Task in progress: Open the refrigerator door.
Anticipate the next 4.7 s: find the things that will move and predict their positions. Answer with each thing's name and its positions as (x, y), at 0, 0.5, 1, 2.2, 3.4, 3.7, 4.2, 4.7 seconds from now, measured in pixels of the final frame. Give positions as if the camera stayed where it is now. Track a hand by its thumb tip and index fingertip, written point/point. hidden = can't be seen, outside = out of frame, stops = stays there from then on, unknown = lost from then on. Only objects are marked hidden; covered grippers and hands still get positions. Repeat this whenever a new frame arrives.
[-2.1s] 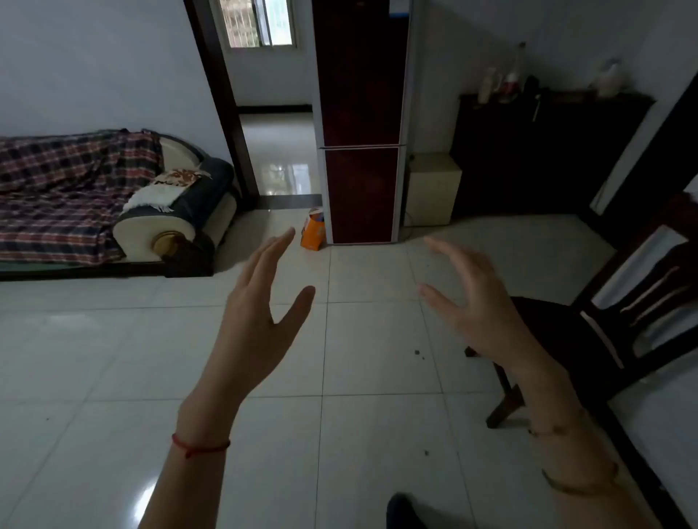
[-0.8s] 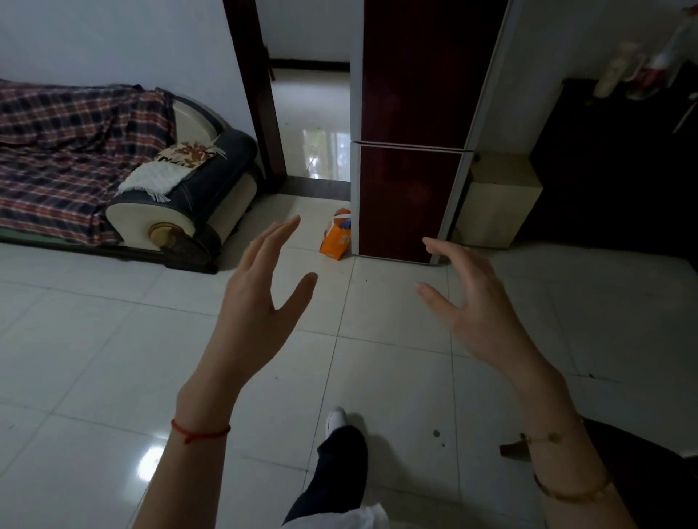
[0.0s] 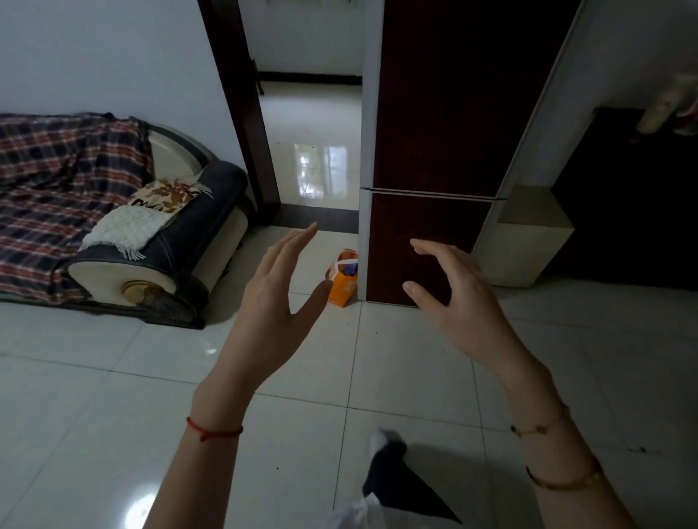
dark red upper refrigerator door: (458, 93) (458, 93) (458, 93) (465, 50) (459, 67) (466, 72) (511, 86) (552, 100)
left hand: (329, 283)/(312, 224) (334, 168)/(323, 129) (337, 113)/(328, 89) (366, 67)/(364, 60) (367, 84)/(370, 78) (380, 80)/(384, 73) (403, 74)/(407, 65) (433, 102)/(448, 83)
right hand: (407, 284)/(413, 241) (391, 172)/(396, 144) (384, 112)/(388, 91) (360, 57)/(375, 35) (371, 67)/(403, 45) (382, 74)/(411, 50) (419, 91)/(445, 68) (465, 103)/(492, 84)

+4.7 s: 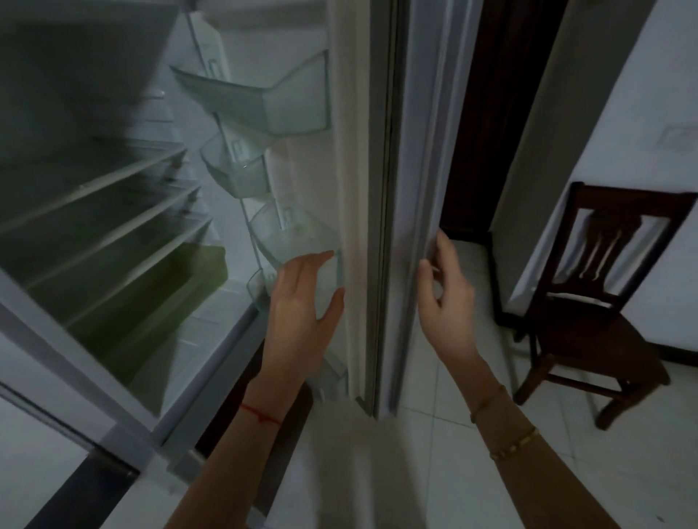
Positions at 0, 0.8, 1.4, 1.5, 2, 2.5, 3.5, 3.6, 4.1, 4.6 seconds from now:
dark red upper refrigerator door: (333, 196) (350, 159) (360, 139) (362, 137) (357, 130) (341, 127) (326, 130) (326, 131) (337, 123) (284, 274)
left hand: (339, 288)/(329, 255) (406, 238)/(415, 210) (440, 202)/(443, 178) (442, 197)/(443, 174) (444, 174)/(445, 157) (425, 175)/(424, 151) (418, 169)/(413, 138) (418, 169)/(413, 138) (412, 157)/(400, 126) (380, 192)/(364, 159)
right hand: (424, 261)/(435, 225) (488, 205)/(495, 187) (494, 166)/(490, 153) (496, 164)/(493, 152) (458, 155)/(467, 134) (435, 136)/(441, 122) (413, 135)/(412, 127) (416, 135)/(412, 127) (428, 129)/(421, 124) (407, 164)/(400, 142)

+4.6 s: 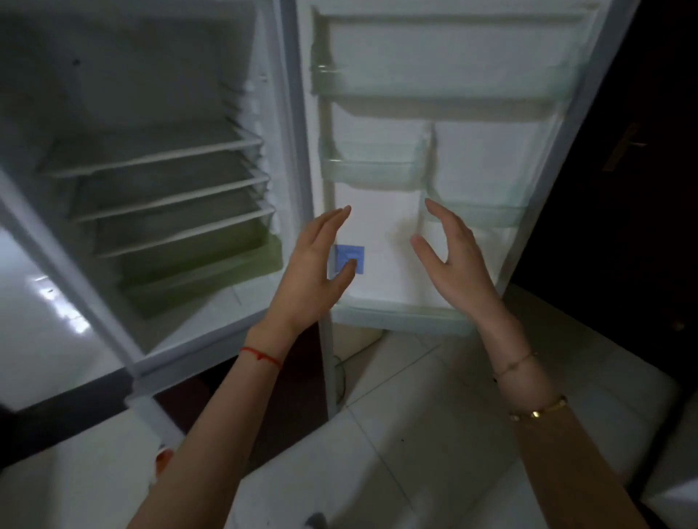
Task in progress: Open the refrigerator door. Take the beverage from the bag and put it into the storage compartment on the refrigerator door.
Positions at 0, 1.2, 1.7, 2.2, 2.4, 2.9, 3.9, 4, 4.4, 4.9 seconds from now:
orange bag with white handles: (164, 460) (164, 460) (164, 460) (164, 460) (164, 460) (152, 471) (171, 478) (167, 479) (164, 481) (153, 479)
green-capped water bottle: hidden hidden hidden hidden hidden hidden (145, 464) (145, 464) (145, 464) (129, 467)
left hand: (351, 260)/(345, 210) outside outside (4, 455)/(4, 443) (45, 463)/(45, 454) (120, 481)/(120, 472) (124, 474)/(124, 479) (110, 475)/(115, 477) (102, 487)/(106, 480) (100, 464)/(110, 469)
right hand: (415, 236)/(429, 201) outside/(15, 317) (6, 399)/(16, 378) (73, 425)/(85, 419) (88, 436)/(95, 431) (147, 437)/(163, 435) (171, 431)/(180, 436) (167, 429)/(177, 440) (162, 452)/(174, 455) (159, 446)/(159, 457)

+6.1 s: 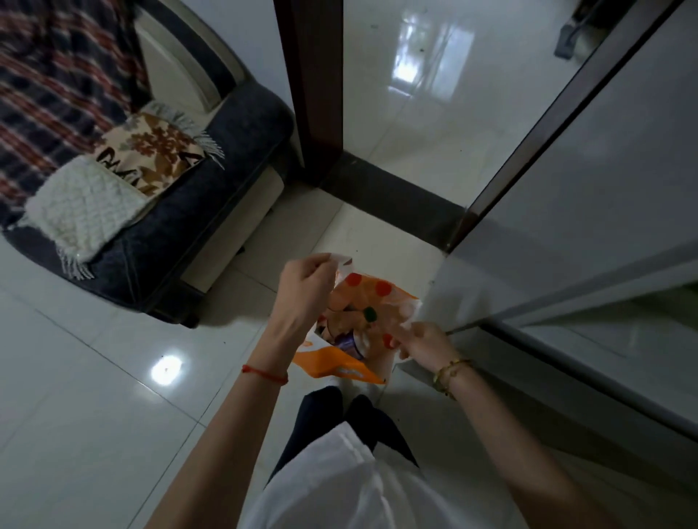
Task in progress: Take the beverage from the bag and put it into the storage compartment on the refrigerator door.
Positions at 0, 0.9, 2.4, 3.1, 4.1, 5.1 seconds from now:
orange bag with white handles: (354, 330) outside hidden hidden hidden hidden
blue soda can: (347, 345) (371, 457) hidden hidden hidden hidden
green-capped water bottle: (363, 317) hidden hidden hidden hidden outside
red-capped water bottle: (350, 287) outside hidden hidden hidden outside
red-capped water bottle: (378, 294) outside hidden hidden hidden outside
left hand: (329, 261)/(352, 265) (376, 443)/(421, 499) unknown
right hand: (385, 321)/(394, 353) (379, 477)/(393, 439) unknown

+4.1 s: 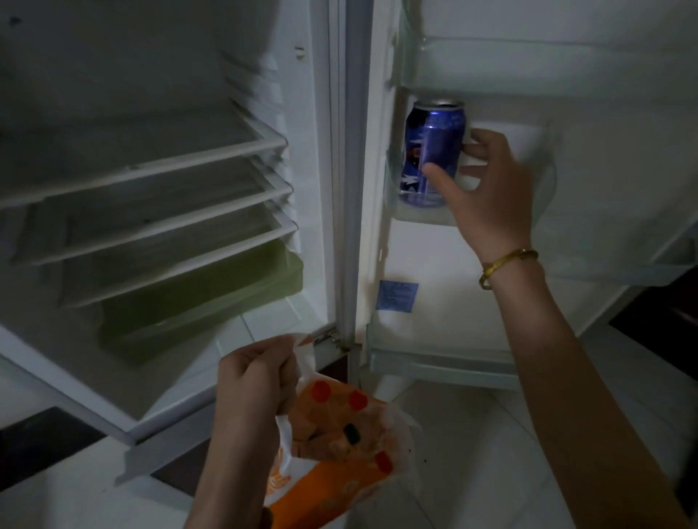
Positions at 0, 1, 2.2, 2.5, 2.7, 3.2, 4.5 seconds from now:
orange bag with white handles: (333, 453) (301, 493) (302, 457) (301, 453) (305, 447) (318, 441) (283, 508)
green-capped water bottle: (341, 438) (328, 451) (415, 326) (405, 323) (397, 326) (388, 328) (389, 326)
red-capped water bottle: (317, 401) (295, 426) (304, 438) (304, 442) (311, 433) (321, 430) (343, 437)
red-capped water bottle: (352, 409) (328, 431) (326, 427) (329, 430) (336, 419) (346, 419) hidden
red-capped water bottle: (380, 461) hidden (333, 457) (334, 464) (342, 449) (351, 449) hidden
left hand: (289, 343)/(307, 364) (278, 369)/(295, 393) (276, 345)/(295, 364) (268, 349)/(273, 374) (273, 348)/(292, 363) (291, 343)/(305, 361) (285, 364)/(274, 392)
right hand: (425, 165)/(468, 136) (321, 442)/(335, 434) (432, 306)/(438, 292) (420, 308)/(414, 289) (408, 308)/(403, 292) (388, 313)/(403, 289) (348, 413)/(363, 423)

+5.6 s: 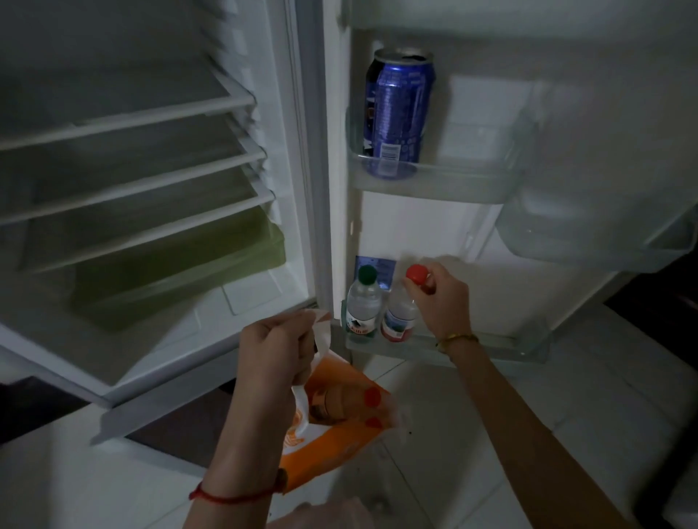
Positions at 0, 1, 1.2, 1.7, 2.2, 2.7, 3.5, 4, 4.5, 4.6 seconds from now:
orange bag with white handles: (336, 420) (361, 422) (372, 423) (385, 421) (410, 428) (391, 427) (397, 420) (393, 426) (370, 434) (368, 426)
red-capped water bottle: (349, 401) (383, 405) (360, 400) (377, 400) (459, 372) (497, 327) (446, 316) stops
red-capped water bottle: (371, 422) (397, 424) hidden hidden hidden (413, 413) (418, 416) (415, 421) (385, 404) (385, 401)
left hand: (307, 317)/(319, 328) (333, 313)/(344, 321) (343, 317)/(339, 344) (330, 317)/(343, 327) (360, 319)/(372, 326) (348, 320)/(360, 316) (361, 325)/(360, 354) (366, 325)/(368, 363) (344, 324)/(362, 349) (347, 326)/(361, 349)
right hand: (407, 280)/(423, 287) (378, 390)/(391, 414) (371, 392)/(385, 408) (388, 397)/(393, 402) (440, 344)/(462, 343) (487, 296)/(509, 301) (439, 292)/(468, 285) (388, 414)/(391, 405) (373, 413)/(382, 395) (365, 412)/(381, 386)

